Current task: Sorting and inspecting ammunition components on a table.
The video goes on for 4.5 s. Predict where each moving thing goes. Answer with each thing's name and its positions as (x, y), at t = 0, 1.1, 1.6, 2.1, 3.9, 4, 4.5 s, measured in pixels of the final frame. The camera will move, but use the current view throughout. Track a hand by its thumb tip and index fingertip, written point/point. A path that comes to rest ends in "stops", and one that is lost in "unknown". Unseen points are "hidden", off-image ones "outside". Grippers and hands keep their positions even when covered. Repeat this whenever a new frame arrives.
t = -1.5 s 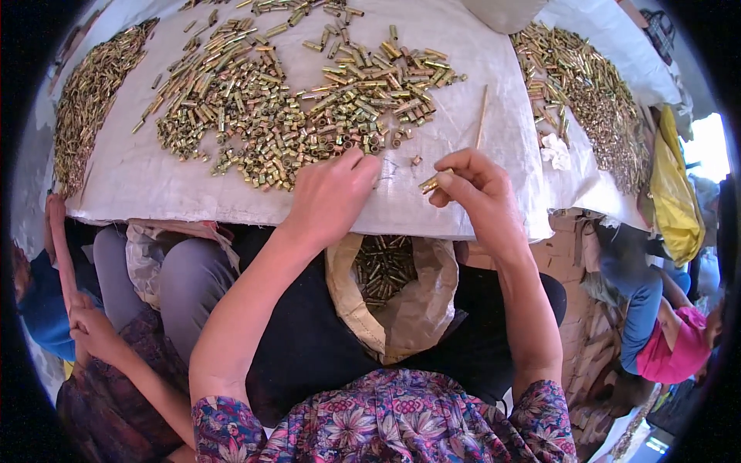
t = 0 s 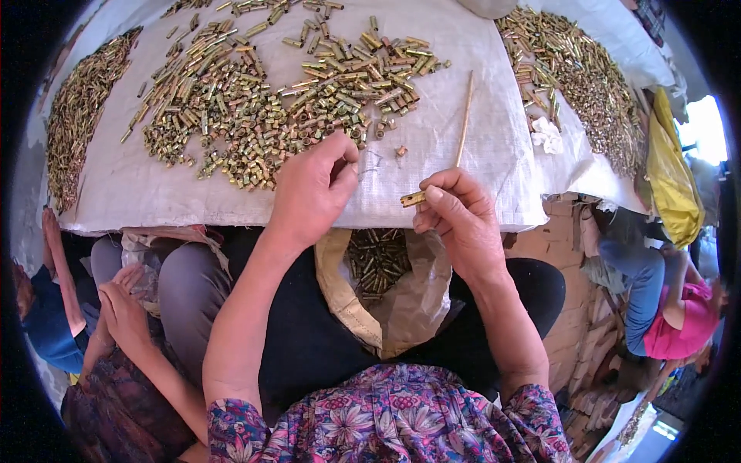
brass-colored metal sleeve: (416, 198) (405, 217) (413, 257) hidden hidden hidden hidden
left hand: (349, 168)/(347, 163) (383, 220)/(384, 213) (408, 267)/(402, 255) (358, 155)/(359, 143) (386, 177)/(395, 178) (385, 183)/(387, 182) (391, 187)/(391, 182)
right hand: (434, 189)/(426, 186) (421, 212)/(417, 212) (430, 243)/(421, 245) (415, 122)/(415, 106) (432, 173)/(430, 173) (428, 184)/(426, 179) (434, 179)/(435, 183)

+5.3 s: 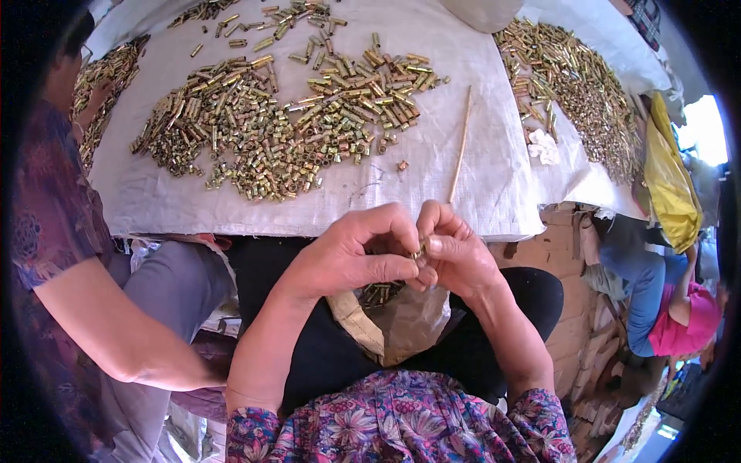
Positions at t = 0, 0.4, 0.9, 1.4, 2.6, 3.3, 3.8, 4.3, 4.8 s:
brass-colored metal sleeve: hidden hidden hidden hidden (392, 183) (411, 185) (422, 186) (435, 189) (409, 219)
brass-colored metal sleeve: hidden hidden hidden hidden (395, 213) (412, 205) (423, 199) (438, 200) (411, 230)
left hand: (415, 272)/(408, 254) (403, 261)/(400, 251) (402, 268)/(405, 258) (319, 126)/(313, 120) (375, 169)/(380, 164) (396, 199)/(382, 202) (398, 170)/(390, 163) (388, 174)/(382, 164) (382, 212)/(387, 211)
right hand: (432, 240)/(429, 238) (431, 238)/(425, 239) (425, 251)/(424, 255) (401, 163)/(414, 158) (404, 197)/(402, 189) (404, 215)/(401, 191) (428, 195)/(429, 184) (455, 189)/(446, 182) (428, 219)/(424, 211)

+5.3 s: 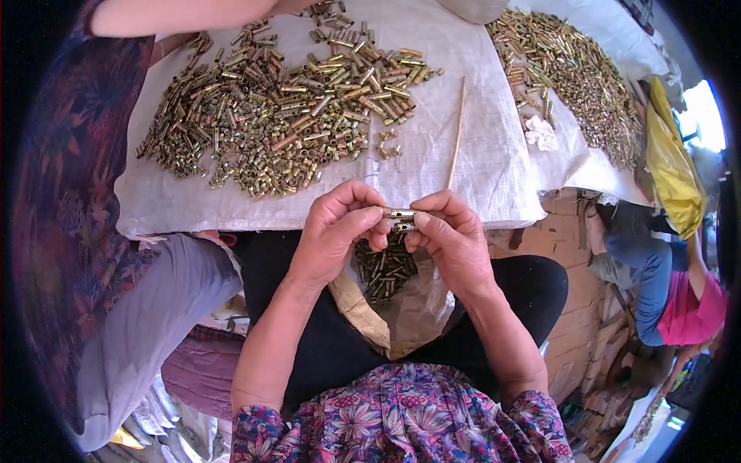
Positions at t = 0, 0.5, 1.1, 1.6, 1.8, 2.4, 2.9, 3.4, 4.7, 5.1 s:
brass-colored metal sleeve: (402, 214) (405, 238) hidden hidden hidden hidden hidden hidden hidden hidden
brass-colored metal sleeve: (406, 227) (410, 252) (410, 253) (403, 233) (406, 222) (391, 190) (399, 219) (403, 248) hidden hidden
left hand: (376, 207)/(380, 208) (393, 239)/(393, 232) (356, 164)/(348, 154) (362, 153)/(359, 143) (363, 150)/(357, 146) (367, 188)/(374, 186) (387, 219)/(386, 214) (390, 253)/(395, 245) (317, 238)/(308, 229) (327, 236)/(316, 228)
right hand: (423, 214)/(417, 207) (420, 234)/(415, 230) (418, 246)/(417, 246) (414, 231)/(410, 227) (419, 217)/(415, 213) (411, 187)/(405, 182) (415, 216)/(412, 213) (416, 241)/(415, 237) (409, 196)/(410, 185) (402, 183)/(402, 178)

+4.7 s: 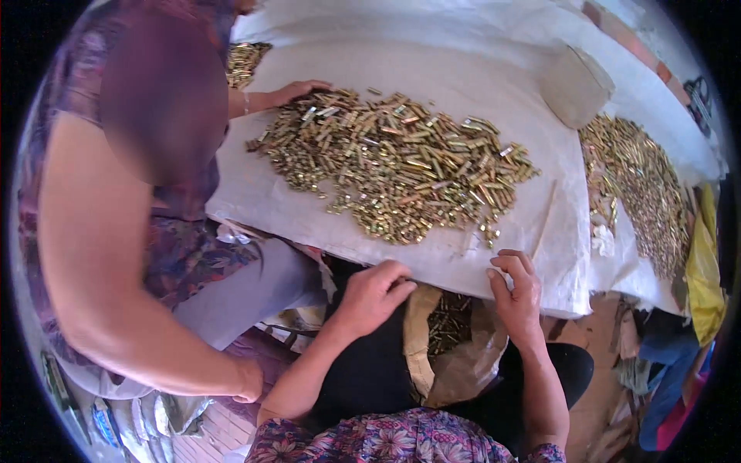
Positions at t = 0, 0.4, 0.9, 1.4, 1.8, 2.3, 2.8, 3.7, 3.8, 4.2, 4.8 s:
left hand: (411, 286)/(405, 276) (418, 286)/(410, 277) (416, 239)/(399, 196) (432, 209)/(408, 167) (434, 204)/(407, 170) (434, 204)/(408, 171) (435, 204)/(408, 172) (421, 193)/(387, 164) (413, 203)/(384, 174) (418, 203)/(389, 174) (442, 198)/(412, 154)
right hand: (494, 272)/(497, 263) (489, 260)/(490, 255) stops

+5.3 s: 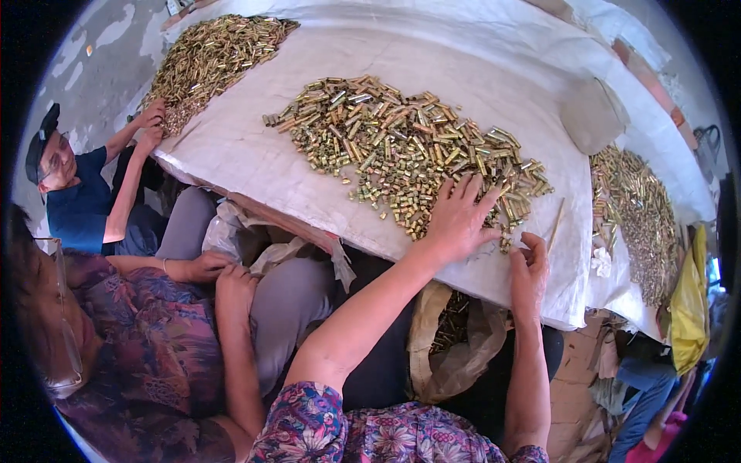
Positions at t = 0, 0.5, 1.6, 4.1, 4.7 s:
brass-colored metal sleeve: hidden hidden hidden (463, 299) (476, 350)
left hand: (495, 234)/(494, 187) (508, 261)/(518, 212) (400, 229)/(388, 220) (451, 299)/(448, 292) (467, 360)/(471, 341)
right hand: (515, 251)/(521, 238) (524, 249)/(531, 235) (519, 250)/(518, 249) (477, 296)/(470, 297) (487, 346)/(481, 348)

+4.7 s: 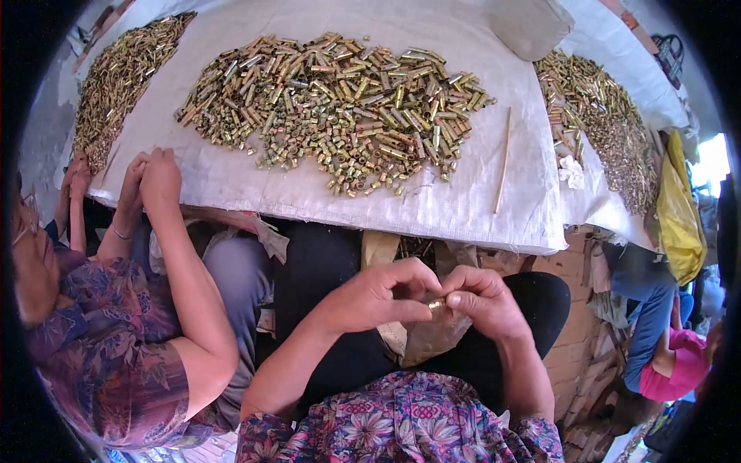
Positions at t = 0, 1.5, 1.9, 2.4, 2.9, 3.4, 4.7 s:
brass-colored metal sleeve: hidden (429, 236) (426, 248) (437, 292) hidden hidden hidden
left hand: (428, 317)/(428, 294) (403, 239)/(406, 237) (411, 251)/(409, 246) (429, 300)/(430, 282) (396, 223)/(389, 209) (397, 196)/(391, 187) (432, 276)/(433, 261)
right hand: (449, 296)/(443, 299) (448, 228)/(445, 226) (442, 245)/(441, 241) (451, 282)/(447, 280) (461, 198)/(464, 193) (435, 156)/(434, 139) (450, 255)/(449, 252)

